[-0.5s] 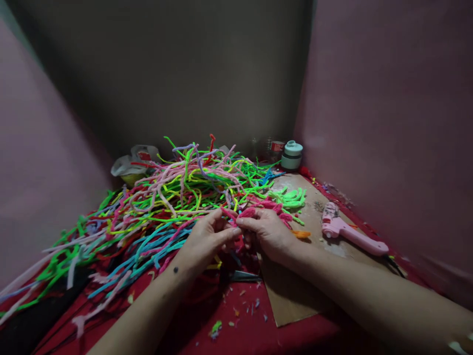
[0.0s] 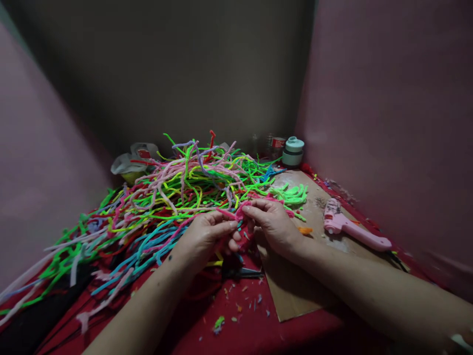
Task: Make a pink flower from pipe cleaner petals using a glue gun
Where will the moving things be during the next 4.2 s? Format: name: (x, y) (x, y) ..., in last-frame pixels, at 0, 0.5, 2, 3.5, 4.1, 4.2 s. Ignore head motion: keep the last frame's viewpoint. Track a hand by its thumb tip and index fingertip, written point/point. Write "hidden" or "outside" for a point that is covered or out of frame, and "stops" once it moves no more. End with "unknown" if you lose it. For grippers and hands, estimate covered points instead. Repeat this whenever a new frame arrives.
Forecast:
pink pipe cleaner petal: (237, 215) (242, 231) (236, 221) (244, 218) (238, 222) (239, 223)
left hand: (240, 222)/(238, 224) (249, 227)/(250, 239) (240, 224)/(237, 222) (237, 231)/(237, 236) (235, 224)/(237, 244) (239, 229)/(239, 248)
right hand: (244, 208)/(245, 217) (243, 212)/(244, 218) (237, 220)/(238, 225) (240, 225)/(249, 231) (237, 226)/(240, 232) (237, 226)/(241, 232)

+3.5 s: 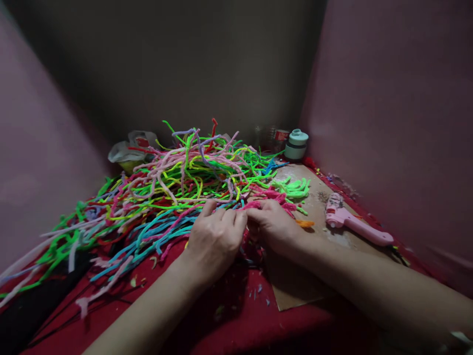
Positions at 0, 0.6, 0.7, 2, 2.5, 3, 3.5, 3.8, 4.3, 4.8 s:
pink pipe cleaner petal: (246, 209) (241, 213) (241, 214) (246, 209) (238, 220) (229, 199) (231, 195) (222, 187) (242, 193) (266, 196)
left hand: (239, 222)/(238, 227) (238, 214)/(239, 234) (241, 219)/(241, 238) (247, 218)/(242, 229) (241, 206)/(239, 213) (240, 207)/(229, 219) (242, 210)/(235, 221) (236, 202)/(236, 209) (246, 213)/(243, 215) (266, 205)/(260, 214)
right hand: (242, 216)/(251, 222) (239, 216)/(242, 223) (239, 217)/(243, 223) (240, 205)/(247, 213) (233, 221)/(233, 231) (233, 229)/(229, 237) (232, 227)/(229, 241) (228, 261)/(229, 270) (233, 289)/(226, 290) (231, 291)/(224, 291)

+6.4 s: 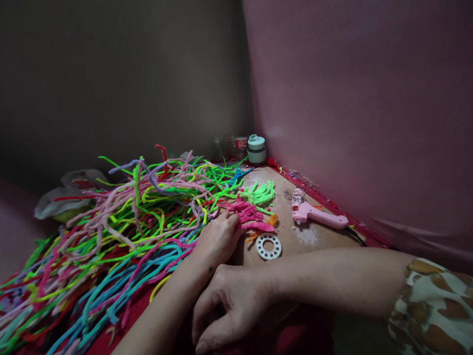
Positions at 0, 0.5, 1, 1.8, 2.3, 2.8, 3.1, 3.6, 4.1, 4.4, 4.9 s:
long pink pipe cleaner: hidden hidden hidden hidden hidden hidden hidden hidden (192, 250) (192, 250) (181, 246)
bunch of pink pipe cleaner petals: (250, 217) (249, 218) (249, 218) (249, 218) (249, 218) (249, 218) (255, 218) (253, 212) (236, 224) stops
left hand: (241, 226)/(238, 229) (234, 219)/(235, 223) (232, 224)/(231, 219) (230, 208)/(232, 210) (228, 209)/(228, 210) (228, 209)/(229, 212) (250, 222)/(245, 215) (244, 221)/(242, 221) (176, 247)/(175, 249) (166, 251)/(166, 252) (153, 250)/(154, 251)
right hand: (200, 354)/(195, 348) (199, 354)/(195, 348) (200, 354)/(195, 348) (199, 354)/(198, 349) (201, 353)/(200, 347) (201, 353)/(200, 348) (201, 354)/(199, 349) (202, 354)/(198, 351) outside stops

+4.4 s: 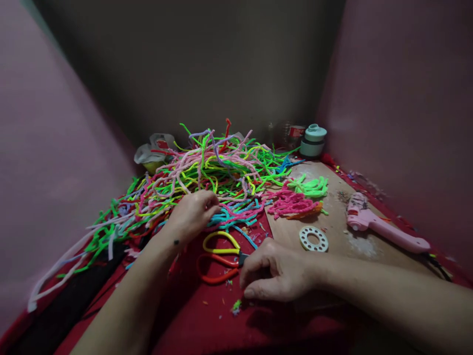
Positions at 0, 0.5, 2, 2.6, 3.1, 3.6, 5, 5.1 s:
long pink pipe cleaner: (238, 216) (228, 210) (262, 207) (271, 200) (298, 169) (313, 194) (304, 188) (305, 187)
left hand: (220, 209)/(218, 210) (209, 206)/(208, 207) (254, 232)/(248, 244) (243, 226)/(236, 238) (228, 211)/(231, 209) (252, 222)/(252, 222) (227, 258)/(227, 259) (225, 258)/(229, 260)
right hand: (249, 298)/(242, 300) (249, 298)/(241, 300) (280, 171)/(278, 175) (308, 146)/(304, 149) (308, 153)/(306, 145) (251, 209)/(254, 223) (262, 203)/(263, 207) (262, 202)/(264, 205)

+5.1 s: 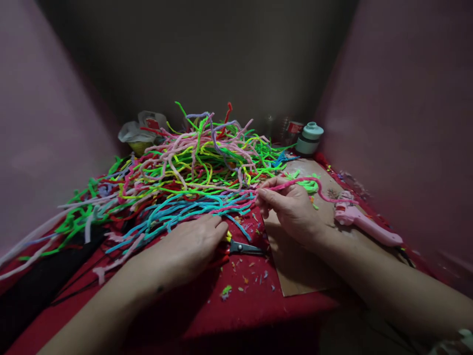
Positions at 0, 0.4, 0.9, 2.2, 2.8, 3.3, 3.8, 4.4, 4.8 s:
long pink pipe cleaner: (303, 179) (308, 173) (310, 169) (310, 170) (309, 170) (311, 171) (301, 180) (265, 190) (241, 187)
red and yellow handled scissors: (231, 247) (233, 245) (227, 211) (231, 211) (232, 212) (235, 215) (232, 239) (224, 239) (224, 239)
left hand: (217, 245)/(220, 247) (221, 243)/(221, 248) (227, 224)/(229, 209) (220, 222)/(230, 204) (218, 224)/(231, 208) (222, 225)/(235, 210) (238, 228)/(240, 214) (201, 190)/(208, 192) (187, 188)/(195, 182)
right hand: (261, 190)/(261, 194) (269, 179)/(268, 181) (270, 178)/(269, 182) (265, 185)/(263, 189) (264, 187)/(263, 193) (263, 190)/(264, 199) (260, 196)/(260, 196) (284, 163)/(266, 177) (290, 157)/(274, 172)

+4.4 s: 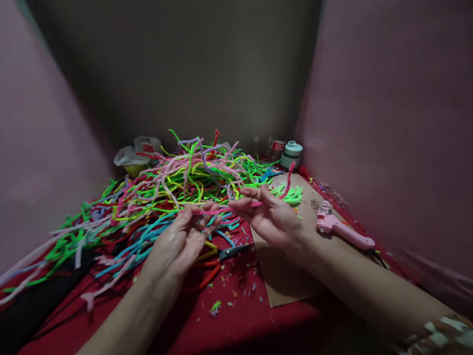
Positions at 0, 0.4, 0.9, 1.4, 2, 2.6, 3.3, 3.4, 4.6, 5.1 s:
long pink pipe cleaner: (248, 205) (226, 204) (217, 207) (197, 209) (208, 213) (212, 216) (204, 209) (203, 217) (200, 220) (205, 199)
left hand: (191, 209)/(196, 211) (178, 208)/(185, 202) (176, 211)/(184, 211) (92, 203)/(83, 199) (153, 205)/(159, 209) (218, 191)/(218, 195) (184, 175)/(186, 182) (186, 171)/(188, 183) (177, 168)/(185, 177) (221, 205)/(217, 215)
right hand: (261, 181)/(246, 194) (266, 176)/(253, 190) (263, 176)/(253, 192) (275, 178)/(280, 186) (217, 193)/(214, 198) (211, 230)/(228, 240) (221, 213)/(221, 223) (219, 219)/(220, 228) (209, 232)/(212, 233) (217, 217)/(221, 225)

